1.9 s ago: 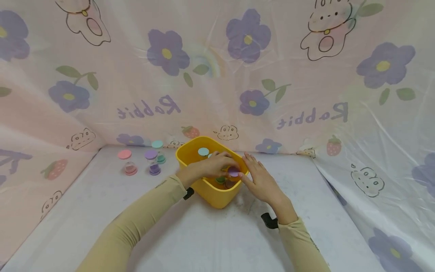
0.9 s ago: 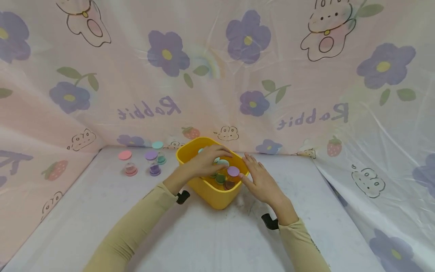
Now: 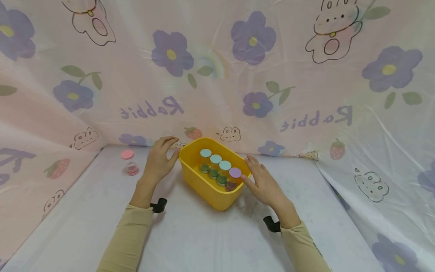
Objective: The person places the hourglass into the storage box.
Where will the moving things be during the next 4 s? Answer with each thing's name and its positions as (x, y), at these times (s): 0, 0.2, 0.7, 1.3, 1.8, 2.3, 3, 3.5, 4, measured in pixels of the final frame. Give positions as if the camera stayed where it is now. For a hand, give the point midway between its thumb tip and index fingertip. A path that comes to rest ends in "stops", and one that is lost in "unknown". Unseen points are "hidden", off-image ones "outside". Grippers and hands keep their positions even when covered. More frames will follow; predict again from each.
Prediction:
purple hourglass: (155, 163) (155, 163) (155, 163) (156, 163) (156, 163) (159, 155) (163, 147) (170, 141) (184, 143)
left hand: (181, 145) (169, 144) (156, 151) (156, 155) (156, 155) (160, 147) (164, 137) (172, 132) (186, 135)

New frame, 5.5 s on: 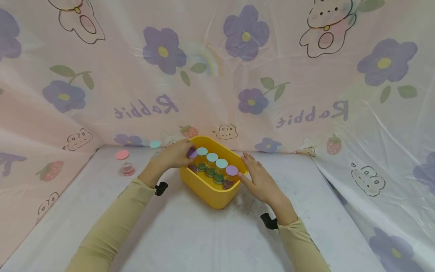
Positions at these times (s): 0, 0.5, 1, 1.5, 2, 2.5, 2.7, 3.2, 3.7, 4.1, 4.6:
left hand: (196, 157) (195, 161) (195, 162) (197, 157) (187, 144) (164, 139) (161, 140) (156, 143) stops

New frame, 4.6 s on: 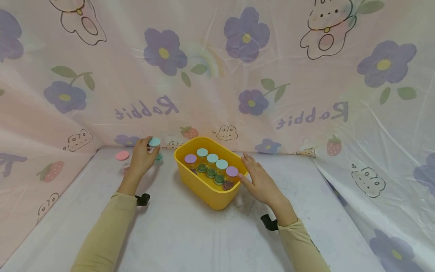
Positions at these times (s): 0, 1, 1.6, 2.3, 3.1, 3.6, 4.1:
teal hourglass: (156, 150) (159, 141) (168, 137) (190, 145) (202, 158) (202, 164) (202, 168)
left hand: (155, 142) (158, 132) (169, 128) (192, 136) (205, 151) (207, 158) (206, 162)

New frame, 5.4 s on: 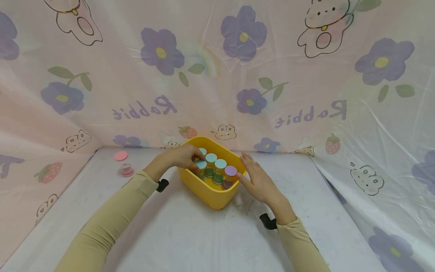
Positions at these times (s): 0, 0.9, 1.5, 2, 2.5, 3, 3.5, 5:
pink hourglass: (124, 164) (124, 164) (124, 164) (124, 164) (124, 164) (123, 164) (124, 164) (146, 154)
left hand: (203, 167) (200, 158) (170, 144) (138, 144) (124, 151) (122, 155) (123, 155) (149, 143)

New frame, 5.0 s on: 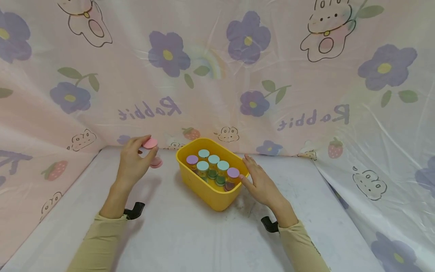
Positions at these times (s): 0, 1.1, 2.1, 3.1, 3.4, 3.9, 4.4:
pink hourglass: (153, 153) (185, 152) (215, 169) (215, 178) (214, 179) (214, 179) hidden
left hand: (154, 143) (190, 143) (220, 163) (218, 177) stops

